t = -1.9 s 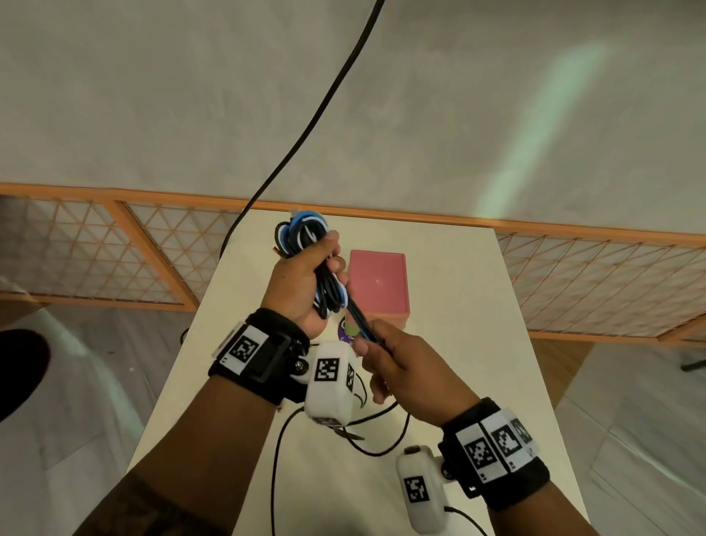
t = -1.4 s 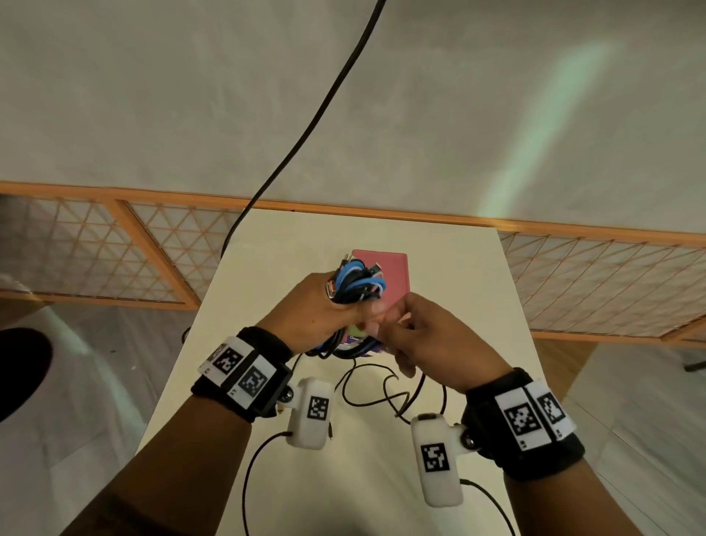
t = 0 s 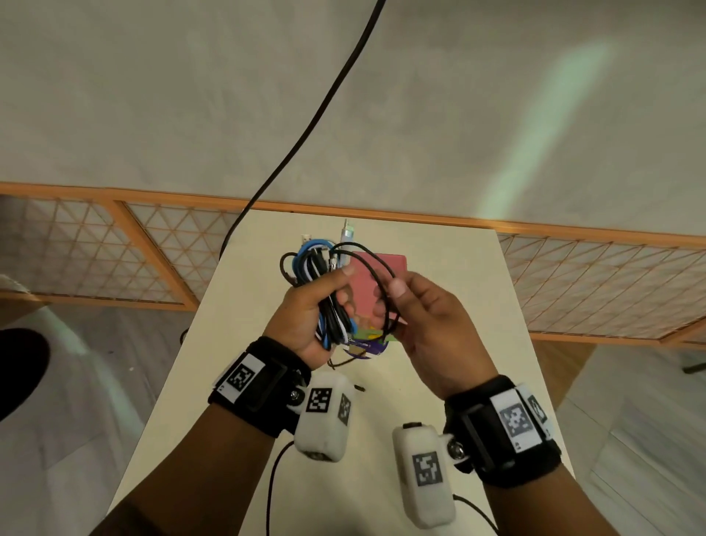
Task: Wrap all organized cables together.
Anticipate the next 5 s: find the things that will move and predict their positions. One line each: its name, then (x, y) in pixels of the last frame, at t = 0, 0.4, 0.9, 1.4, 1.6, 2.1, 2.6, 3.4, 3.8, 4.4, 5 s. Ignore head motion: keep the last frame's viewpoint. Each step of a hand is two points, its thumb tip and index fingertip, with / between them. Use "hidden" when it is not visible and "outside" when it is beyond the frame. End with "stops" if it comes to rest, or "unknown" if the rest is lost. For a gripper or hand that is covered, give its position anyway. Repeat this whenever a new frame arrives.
bundle of black, blue and white cables: (327, 292) (353, 302) (361, 313) (317, 254) (305, 257) (353, 300) (344, 303) (359, 310) (352, 314) (298, 252) (338, 321)
left hand: (354, 269)/(346, 283) (390, 304)/(390, 287) (383, 321)/(393, 316) (341, 244)/(340, 251) (326, 253)/(322, 268) (393, 297)/(387, 304) (369, 303)/(369, 308) (386, 335)/(379, 323) (366, 335)/(363, 334) (318, 225)/(322, 240) (369, 314)/(381, 315)
right hand: (390, 282)/(373, 280) (384, 284)/(379, 273) (376, 287)/(389, 309) (352, 346)/(360, 365) (375, 351)/(382, 377) (398, 258)/(378, 296) (391, 282)/(389, 295) (395, 286)/(377, 317) (384, 289)/(372, 320) (357, 336)/(356, 363) (379, 306)/(382, 304)

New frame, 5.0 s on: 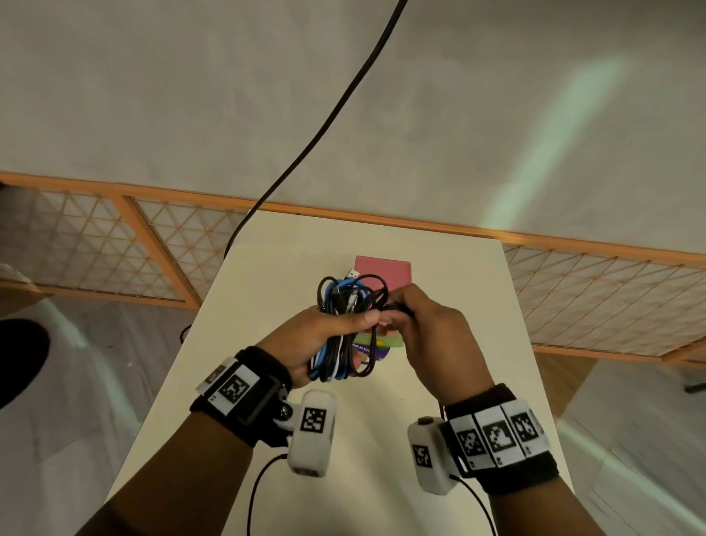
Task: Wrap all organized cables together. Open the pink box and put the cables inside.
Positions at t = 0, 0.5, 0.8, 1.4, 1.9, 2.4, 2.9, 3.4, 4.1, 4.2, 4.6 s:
bundle of black, blue and white cables: (344, 325) (329, 301) (348, 306) (352, 301) (341, 291) (348, 298) (357, 307) (358, 328) (379, 343) (382, 343) (356, 302)
left hand: (376, 319)/(387, 321) (355, 293)/(356, 305) (375, 295)/(373, 311) (376, 283)/(378, 291) (364, 273)/(362, 287) (373, 284)/(368, 297) (378, 279)/(382, 297) (383, 330)/(382, 337) (387, 350)/(391, 352) (391, 352)/(396, 349) (372, 310)/(367, 311)
right hand: (386, 311)/(389, 309) (398, 313)/(390, 300) (381, 312)/(388, 291) (386, 338)/(365, 286) (395, 350)/(366, 347) (370, 361)/(372, 355) (396, 321)/(400, 333) (385, 322)/(395, 313) (372, 312)/(378, 290) (376, 313)/(384, 295) (405, 342)/(399, 343)

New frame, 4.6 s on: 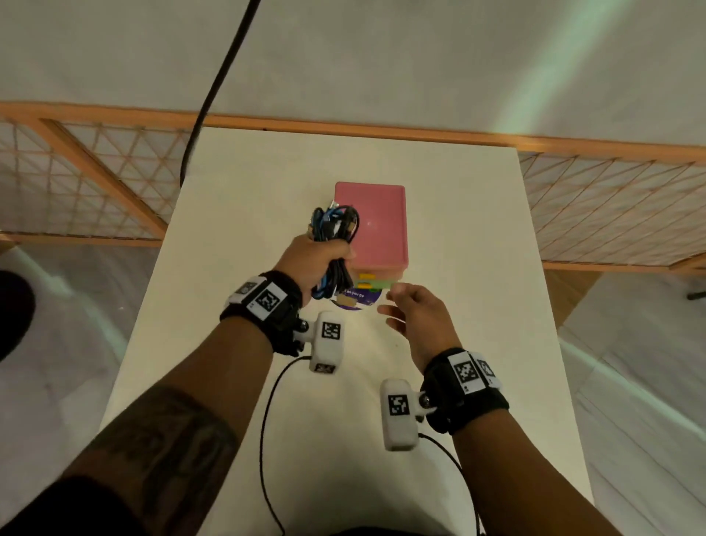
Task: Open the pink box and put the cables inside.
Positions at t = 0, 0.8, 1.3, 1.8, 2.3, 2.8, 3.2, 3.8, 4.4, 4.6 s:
bundle of black, blue and white cables: (333, 248) (347, 234) (347, 233) (362, 297) (373, 301) (369, 298) (371, 291) (362, 298) (362, 294) (362, 291)
pink box with drawer: (372, 224) (369, 222) (366, 220) (370, 220) (370, 212) (370, 206) stops
left hand: (354, 255)/(348, 257) (362, 241)/(359, 248) (359, 243)/(356, 248) (377, 304)/(375, 306) (386, 308)/(377, 310) (400, 314)/(391, 303) (381, 307)/(369, 291) (345, 282)/(329, 294) (374, 291)/(340, 230) (370, 284)/(336, 232)
right hand: (396, 291)/(390, 292) (366, 301)/(361, 306) (375, 319)/(396, 333) (386, 311)/(384, 299) (390, 298)/(377, 296) (357, 273)/(365, 292) (353, 268)/(388, 255) (354, 269)/(389, 250) (356, 268)/(388, 251) (356, 261)/(390, 253)

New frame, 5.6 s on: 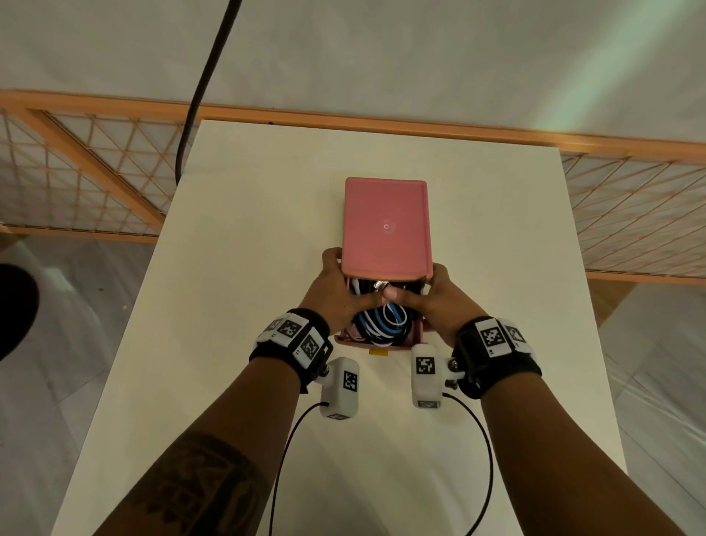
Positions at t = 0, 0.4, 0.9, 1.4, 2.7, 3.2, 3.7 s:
bundle of black, blue and white cables: (383, 315) (390, 311) (388, 311) (385, 307) (388, 295) (388, 295) hidden
left hand: (387, 295)/(348, 252) (392, 284)/(349, 255) (390, 283)/(349, 255) (392, 279)/(347, 263) (353, 263)/(365, 253) (360, 259)/(361, 249) (358, 257)/(360, 248)
right hand: (387, 288)/(413, 263) (391, 282)/(417, 266) (407, 278)/(417, 258) (407, 276)/(425, 256) (377, 319)/(426, 236) (388, 298)/(425, 237) (388, 284)/(425, 237)

